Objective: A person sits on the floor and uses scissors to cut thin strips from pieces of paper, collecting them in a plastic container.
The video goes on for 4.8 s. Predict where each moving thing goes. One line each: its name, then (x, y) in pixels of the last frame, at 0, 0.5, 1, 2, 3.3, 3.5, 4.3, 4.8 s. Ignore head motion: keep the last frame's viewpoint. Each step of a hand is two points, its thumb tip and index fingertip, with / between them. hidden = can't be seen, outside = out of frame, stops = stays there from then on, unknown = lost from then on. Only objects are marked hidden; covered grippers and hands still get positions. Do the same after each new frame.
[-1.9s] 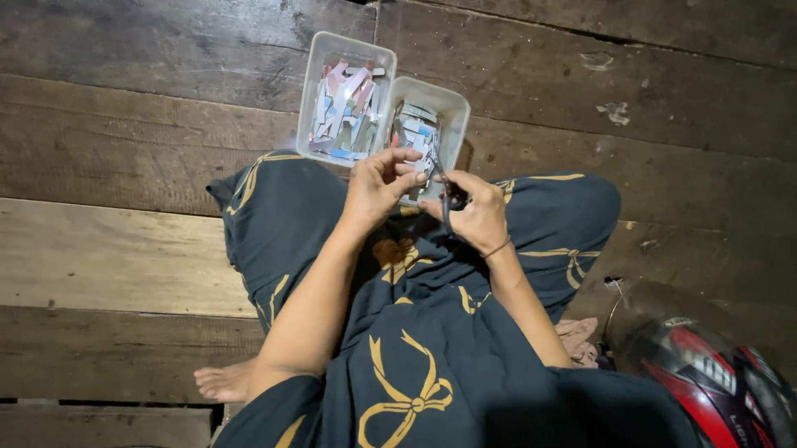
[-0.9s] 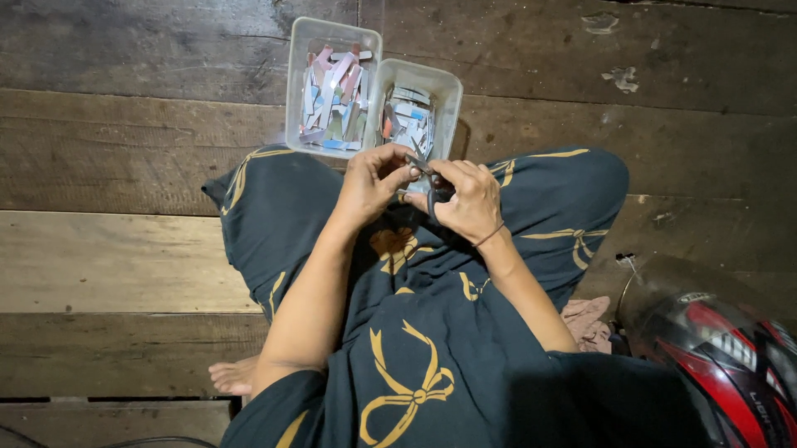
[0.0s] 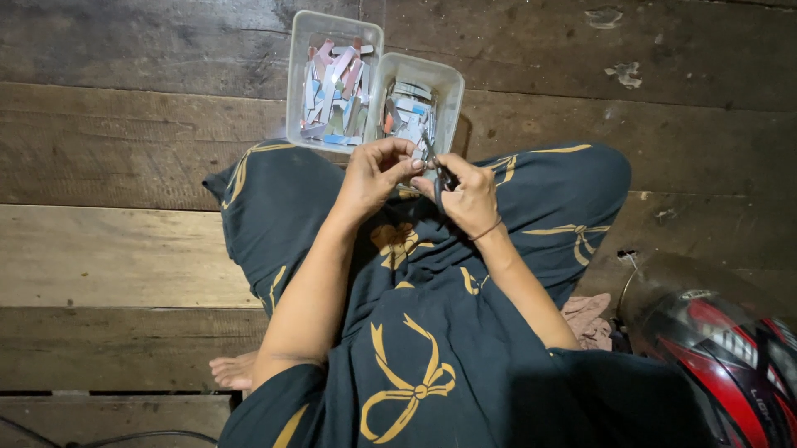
thin paper strip: (418, 154) (410, 162) (406, 166) (405, 152) (412, 162) (412, 162) (405, 163) (402, 168)
left hand: (423, 162)/(421, 156) (416, 167)/(416, 129) (415, 173)/(417, 136) (407, 149)/(392, 133) (414, 170)/(409, 136) (412, 169)/(408, 138) (420, 170)/(417, 142) (415, 180)/(418, 143)
right hand: (414, 181)/(429, 165) (417, 201)/(435, 174) (418, 203)/(435, 177) (412, 194)/(420, 177) (410, 200)/(431, 172) (407, 198)/(428, 175) (417, 202)/(437, 173) (416, 206)/(436, 176)

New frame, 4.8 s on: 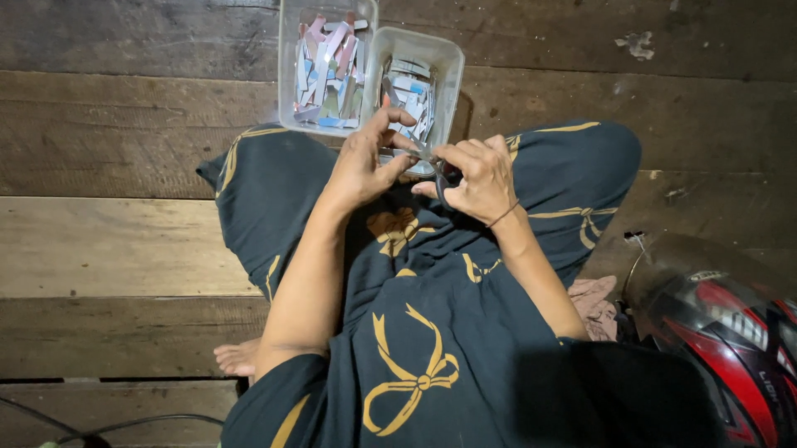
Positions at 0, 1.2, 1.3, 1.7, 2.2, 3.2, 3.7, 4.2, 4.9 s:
black-handled scissors: (435, 162) (450, 153) (458, 145) (460, 141) (458, 149) (437, 159) stops
thin paper strip: (397, 152) (358, 131) (350, 127) (323, 109) stops
thin paper strip: hidden hidden hidden hidden (418, 135) (417, 145) (419, 146) (410, 144) (404, 149)
left hand: (411, 163)/(414, 125) (384, 128)/(384, 109) (362, 111)/(359, 89) (417, 135)/(421, 140) (423, 145)/(424, 140) (420, 150)/(424, 143) (424, 152)/(425, 146) (416, 146)/(417, 110) (416, 155)/(416, 124)
right hand: (414, 191)/(434, 159) (423, 169)/(444, 148) (427, 169)/(452, 142) (431, 157)/(447, 135) (430, 166)/(449, 142) (413, 182)/(435, 155) (414, 177)/(433, 154) (419, 183)/(439, 157) (415, 189)/(437, 161)

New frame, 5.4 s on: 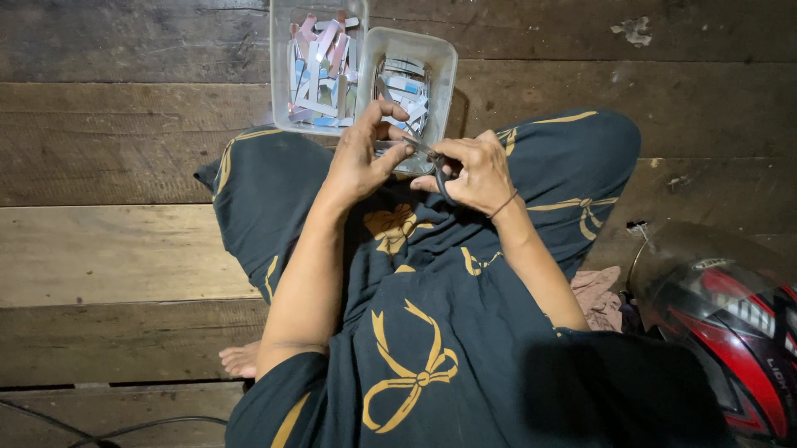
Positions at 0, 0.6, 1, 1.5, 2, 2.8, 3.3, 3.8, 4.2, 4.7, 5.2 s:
black-handled scissors: (435, 157) (437, 159) (444, 158) (433, 157) (428, 154) (435, 154) (434, 156) (434, 157) (435, 158) (436, 156) (451, 139)
thin paper strip: (396, 143) (395, 130) (397, 137) (407, 131) (406, 141) (410, 142) (397, 142) (394, 147) (393, 147) (388, 144) hidden
left hand: (408, 148)/(407, 119) (400, 131)/(385, 119) (399, 122)/(396, 98) (408, 132)/(405, 116) (414, 146)/(404, 117) (416, 145)/(399, 116) (413, 146)/(401, 114) (411, 151)/(403, 118) (409, 154)/(399, 117) (406, 148)/(392, 113) (406, 114)/(414, 111)
right hand: (412, 183)/(431, 161) (408, 174)/(415, 157) (414, 175)/(422, 153) (409, 182)/(426, 153) (408, 182)/(427, 151) (406, 173)/(427, 149) (411, 182)/(433, 153) (411, 184)/(433, 154) (411, 184)/(432, 157) (415, 171)/(435, 151) (429, 152)/(451, 130)

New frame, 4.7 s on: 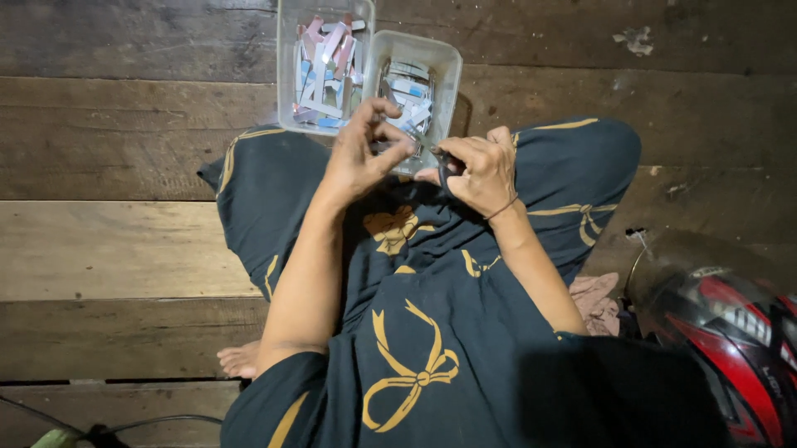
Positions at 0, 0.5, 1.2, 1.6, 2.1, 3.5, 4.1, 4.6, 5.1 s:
black-handled scissors: (440, 158) (455, 142) (456, 149) (435, 159) (435, 158) (431, 159) (445, 155) (435, 162) (435, 164)
thin paper strip: hidden hidden (404, 129) (406, 134) (414, 145) (412, 146) (406, 137) (403, 150) (399, 150)
left hand: (410, 149)/(398, 115) (410, 117)/(418, 114) (401, 143)/(404, 113) (409, 140)/(409, 132) (416, 148)/(420, 140) (416, 149)/(421, 143) (413, 143)/(418, 117) (411, 154)/(413, 121) (409, 156)/(411, 123)
right hand: (418, 173)/(439, 153) (432, 155)/(455, 133) (438, 161)/(457, 138) (410, 180)/(432, 151) (410, 180)/(433, 150) (407, 181)/(429, 156) (418, 179)/(435, 157) (414, 192)/(432, 160) (414, 193)/(433, 164)

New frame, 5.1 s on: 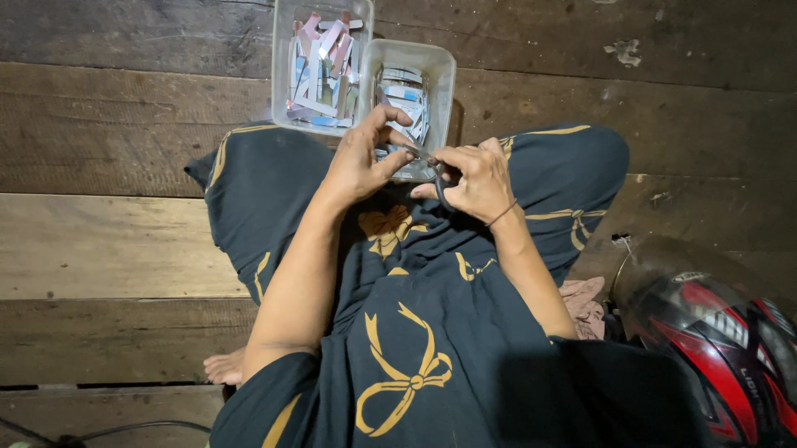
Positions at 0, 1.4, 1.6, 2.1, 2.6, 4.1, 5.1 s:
black-handled scissors: (433, 164) (428, 157) (429, 155) (430, 156) (430, 157) (433, 162) (455, 144)
thin paper strip: (398, 149) (409, 137) (407, 140) (408, 143) (410, 143) (399, 149) (294, 76)
left hand: (408, 155)/(411, 123) (406, 143)/(402, 104) (405, 148)/(403, 107) (406, 150)/(402, 117) (410, 150)/(403, 122) (411, 157)/(409, 124) (401, 122)/(409, 114)
right hand: (411, 193)/(431, 165) (406, 181)/(429, 157) (406, 182)/(428, 155) (405, 182)/(428, 155) (407, 178)/(428, 161) (411, 190)/(431, 163) (427, 156)/(449, 134)

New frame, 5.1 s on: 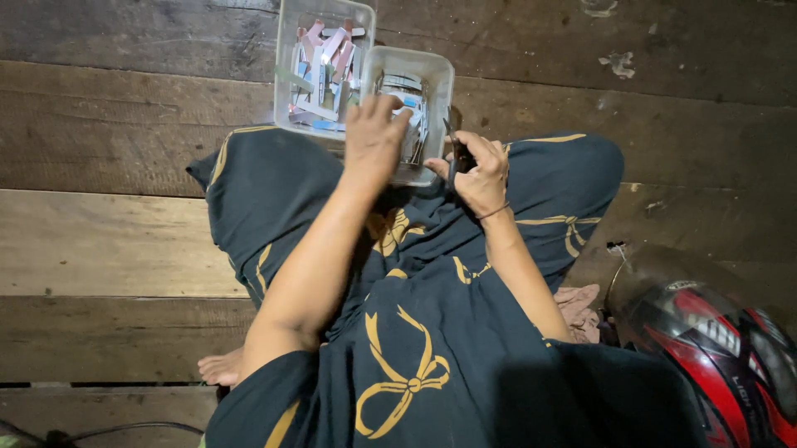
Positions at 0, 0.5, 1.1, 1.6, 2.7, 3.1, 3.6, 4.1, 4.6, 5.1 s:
black-handled scissors: (453, 148) (455, 151) (435, 163) (433, 160) (443, 158) (439, 170) stops
thin paper strip: hidden hidden (410, 138) (413, 146) (417, 146) (405, 157) (403, 158) (404, 154) (407, 141) (399, 147)
left hand: (401, 126)/(409, 119) (405, 143)/(406, 145) (409, 143)/(403, 124) (411, 148)/(402, 127) (420, 151)/(408, 127) (421, 165)/(415, 134) (420, 168)/(413, 135) (422, 164)/(413, 131) (404, 143)/(391, 127) (404, 139)/(401, 111)
right hand: (425, 159)/(447, 139) (427, 164)/(448, 143) (409, 183)/(433, 157) (406, 183)/(431, 157) (415, 180)/(436, 159) (415, 195)/(438, 167) (415, 198)/(437, 168) (414, 196)/(434, 177) (414, 185)/(424, 170) (412, 192)/(428, 168)

